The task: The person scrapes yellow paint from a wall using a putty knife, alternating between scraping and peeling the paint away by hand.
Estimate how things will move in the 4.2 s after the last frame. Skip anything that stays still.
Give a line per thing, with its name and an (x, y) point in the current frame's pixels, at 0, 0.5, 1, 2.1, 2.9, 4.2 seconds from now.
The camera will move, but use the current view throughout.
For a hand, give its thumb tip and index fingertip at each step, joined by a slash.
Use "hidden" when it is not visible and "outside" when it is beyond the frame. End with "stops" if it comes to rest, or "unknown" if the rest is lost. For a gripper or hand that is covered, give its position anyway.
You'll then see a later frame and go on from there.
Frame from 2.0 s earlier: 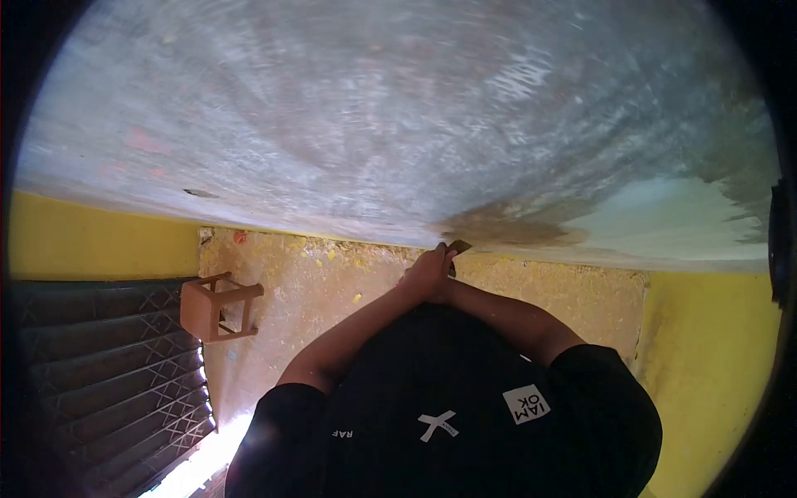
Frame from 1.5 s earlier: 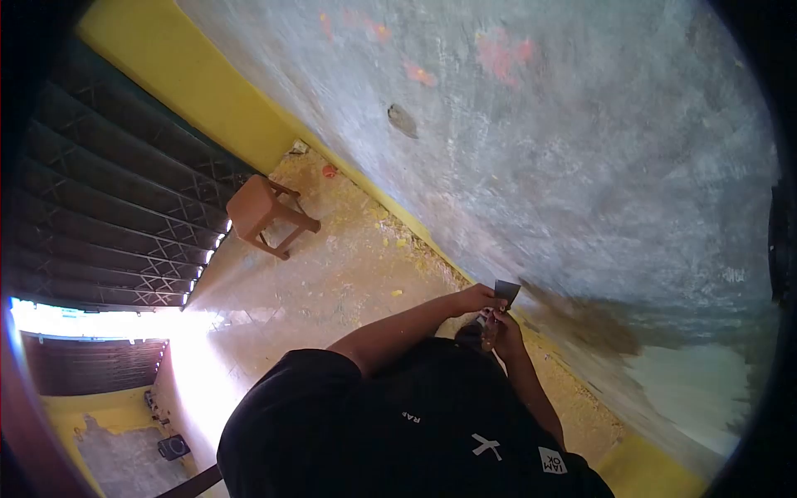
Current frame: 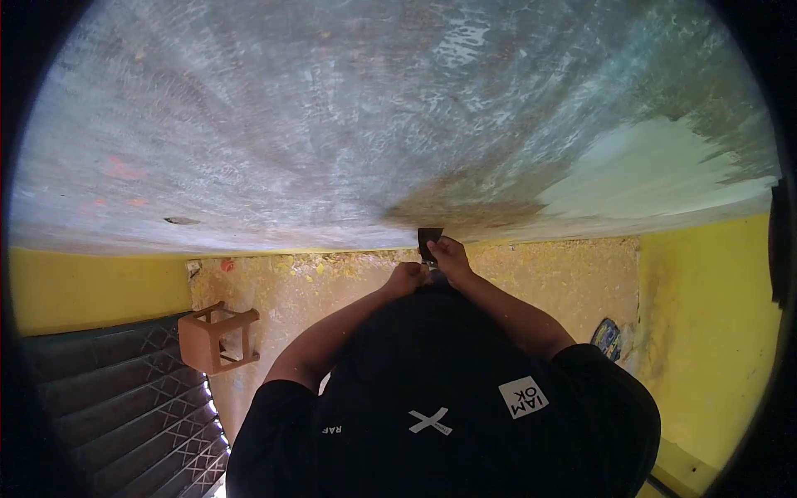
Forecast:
putty knife with wooden handle: (428, 250) (428, 251) (426, 252) (436, 322) (538, 397) (501, 411)
left hand: (429, 271)/(428, 278) (435, 279)/(429, 280) (429, 273)/(426, 272) (426, 312)/(426, 309) (517, 402)/(502, 404) (472, 401)/(471, 395)
right hand: (428, 239)/(427, 244) (428, 246)/(433, 257) (425, 246)/(431, 256) (439, 324)/(442, 323) (552, 399)/(548, 391) (509, 433)/(507, 416)

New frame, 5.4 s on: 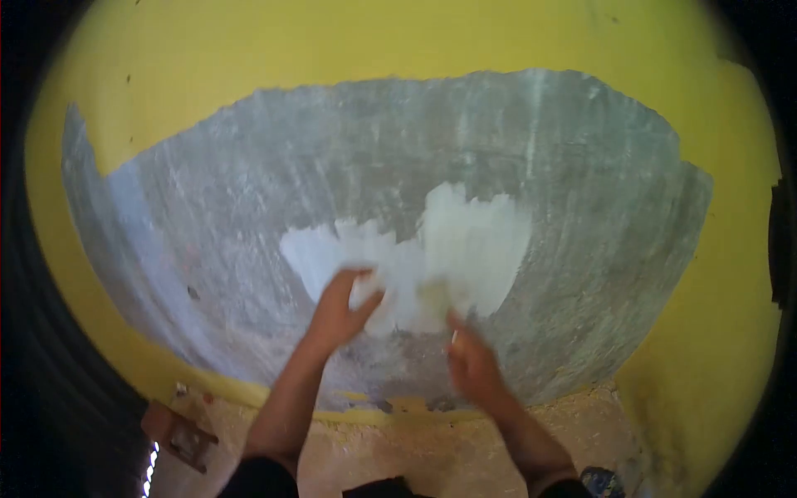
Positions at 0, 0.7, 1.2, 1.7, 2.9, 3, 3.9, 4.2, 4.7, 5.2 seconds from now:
putty knife with wooden handle: (446, 316) (412, 106) (409, 74) (314, 238) (353, 304) (379, 254) (435, 106) (460, 37) (443, 99) (466, 187)
left hand: (380, 294)/(369, 271) (387, 155)/(393, 114) (389, 201)/(388, 175) (328, 283)/(318, 268) (311, 312)/(275, 301) (259, 322)/(235, 307) (357, 272)/(364, 276) (356, 283)/(364, 286) (346, 306)/(353, 310) (374, 357)/(382, 363)
right hand: (453, 347)/(455, 314) (403, 125)/(417, 103) (407, 96)/(415, 71) (329, 259)/(314, 235) (368, 318)/(349, 304) (391, 278)/(375, 252) (433, 130)/(435, 98) (459, 50)/(462, 32) (442, 119)/(445, 92) (464, 203)/(466, 184)

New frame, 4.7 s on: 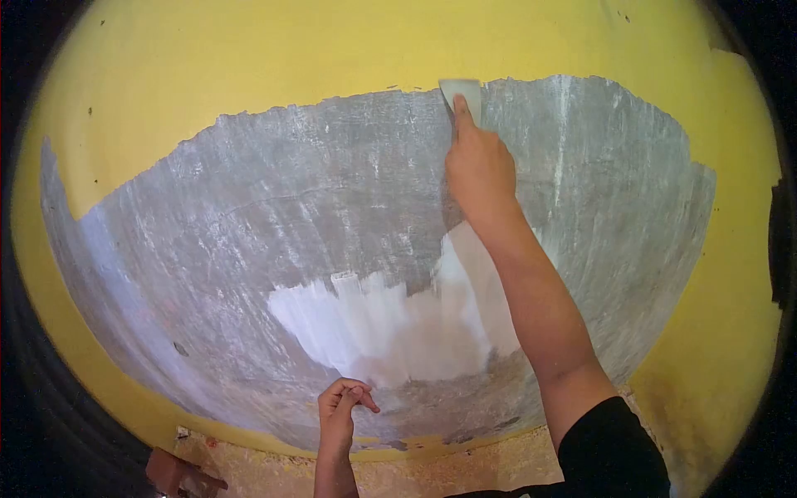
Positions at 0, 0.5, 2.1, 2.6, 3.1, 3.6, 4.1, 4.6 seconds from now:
putty knife with wooden handle: (463, 117) (494, 228) (625, 448) (702, 231) (708, 187) stops
left hand: (359, 386)/(368, 389) (396, 429)/(405, 433) (631, 407)/(622, 408) (684, 269)/(685, 261) (697, 189)/(701, 175) (701, 179)/(704, 175) stops
right hand: (464, 144)/(464, 107) (494, 248)/(492, 223) (628, 444)/(622, 444) (703, 245)/(706, 231) (712, 201)/(710, 189) (712, 196)/(711, 188) (709, 199)/(710, 192) (716, 202)/(718, 210)

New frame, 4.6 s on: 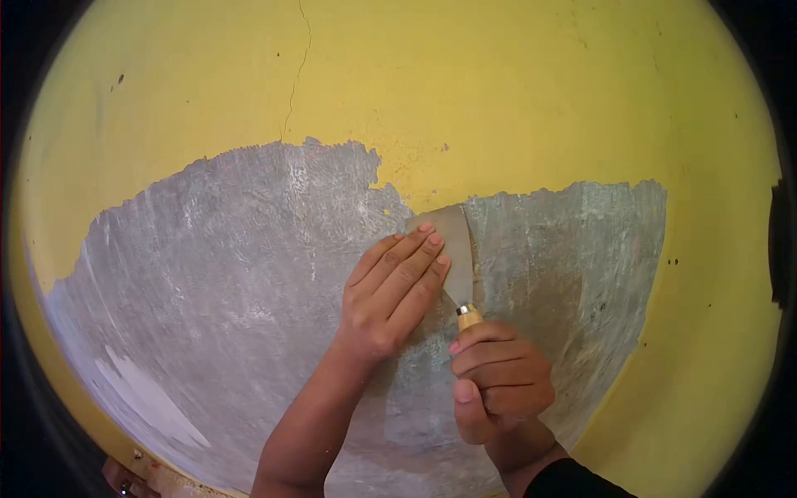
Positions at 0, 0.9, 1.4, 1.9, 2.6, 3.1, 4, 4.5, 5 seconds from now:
putty knife with wooden handle: (460, 293) (455, 295) (404, 408) (441, 442) (442, 390) (450, 237) outside (310, 411) (345, 259)
left hand: (434, 275)/(437, 256) (438, 278)/(451, 249) (395, 395)/(400, 378) outside/(329, 493) outside outside (381, 485)/(420, 489) (313, 415)/(279, 379) (354, 278)/(350, 221)
right hand: (450, 384)/(484, 403) (446, 384)/(470, 408) outside outside outside/(462, 497) (409, 396)/(437, 383) outside outside (510, 495)/(532, 469)

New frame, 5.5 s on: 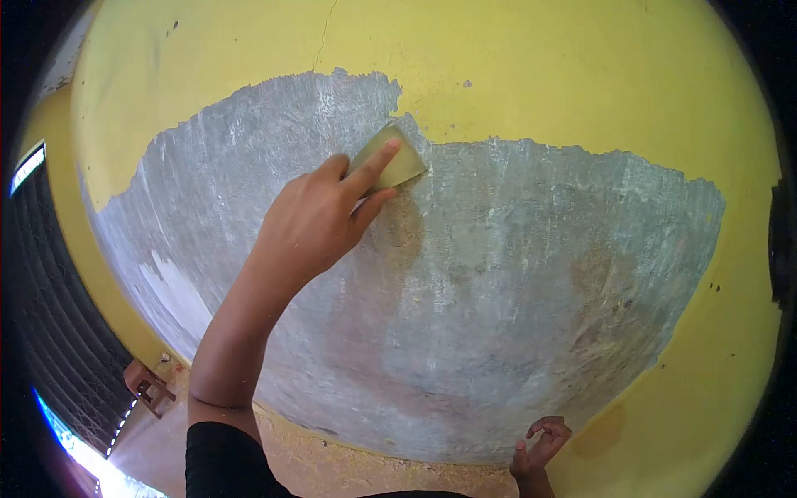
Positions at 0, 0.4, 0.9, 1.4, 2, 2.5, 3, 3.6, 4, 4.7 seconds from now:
putty knife with wooden handle: (372, 176) (398, 142) (400, 164) (403, 170) (371, 158) (385, 139) (419, 123) (500, 414) (531, 446) (548, 451)
left hand: (386, 195)/(392, 140) (413, 165)/(418, 109) (411, 178)/(400, 129) (419, 186)/(399, 138) (382, 163)/(369, 116) (401, 152)/(399, 101) (434, 149)/(445, 113) (494, 435)/(523, 396) (538, 453)/(547, 412) (562, 445)/(577, 413)
right hand: (516, 442)/(544, 424) (526, 439)/(554, 422) (521, 444)/(551, 429) (516, 450)/(550, 435) (508, 453)/(542, 437) (518, 453)/(548, 440) (523, 444)/(558, 431) (483, 462)/(500, 442) (521, 468)/(534, 451) (520, 493)/(521, 469)

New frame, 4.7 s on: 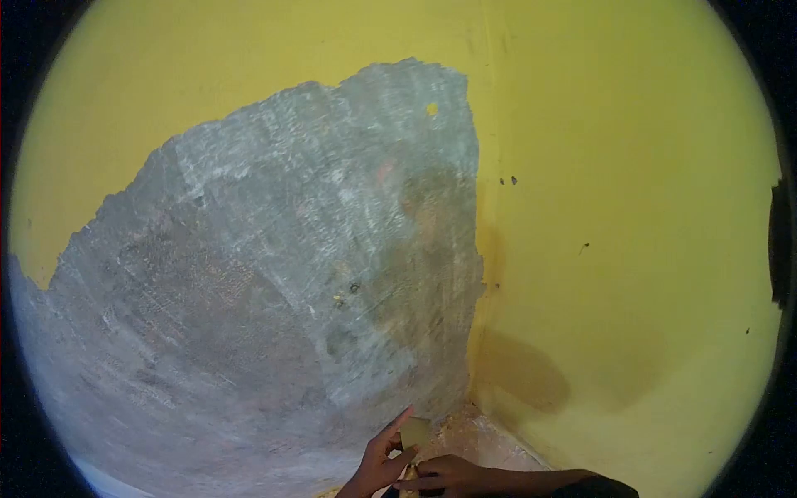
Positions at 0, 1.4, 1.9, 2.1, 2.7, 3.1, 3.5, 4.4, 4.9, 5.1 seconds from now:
putty knife with wooden handle: (411, 453) (459, 286) (472, 288) (477, 285) (484, 273) (478, 282) (471, 291) (493, 282) (487, 277) (483, 283)
left hand: (417, 444)/(407, 407) (456, 314)/(443, 295) (486, 316)/(467, 300) (492, 312)/(465, 294) (486, 297)/(471, 282) (483, 304)/(467, 291) (471, 319)/(455, 304) (505, 309)/(486, 287) (490, 306)/(476, 285) (490, 312)/(472, 293)
right hand: (424, 495)/(401, 478) (457, 318)/(469, 270) (476, 319)/(477, 271) (480, 318)/(480, 267) (481, 314)/(491, 260) (481, 329)/(484, 273) (478, 341)/(483, 276) (488, 334)/(493, 267) (508, 334)/(489, 271) (508, 341)/(488, 277)

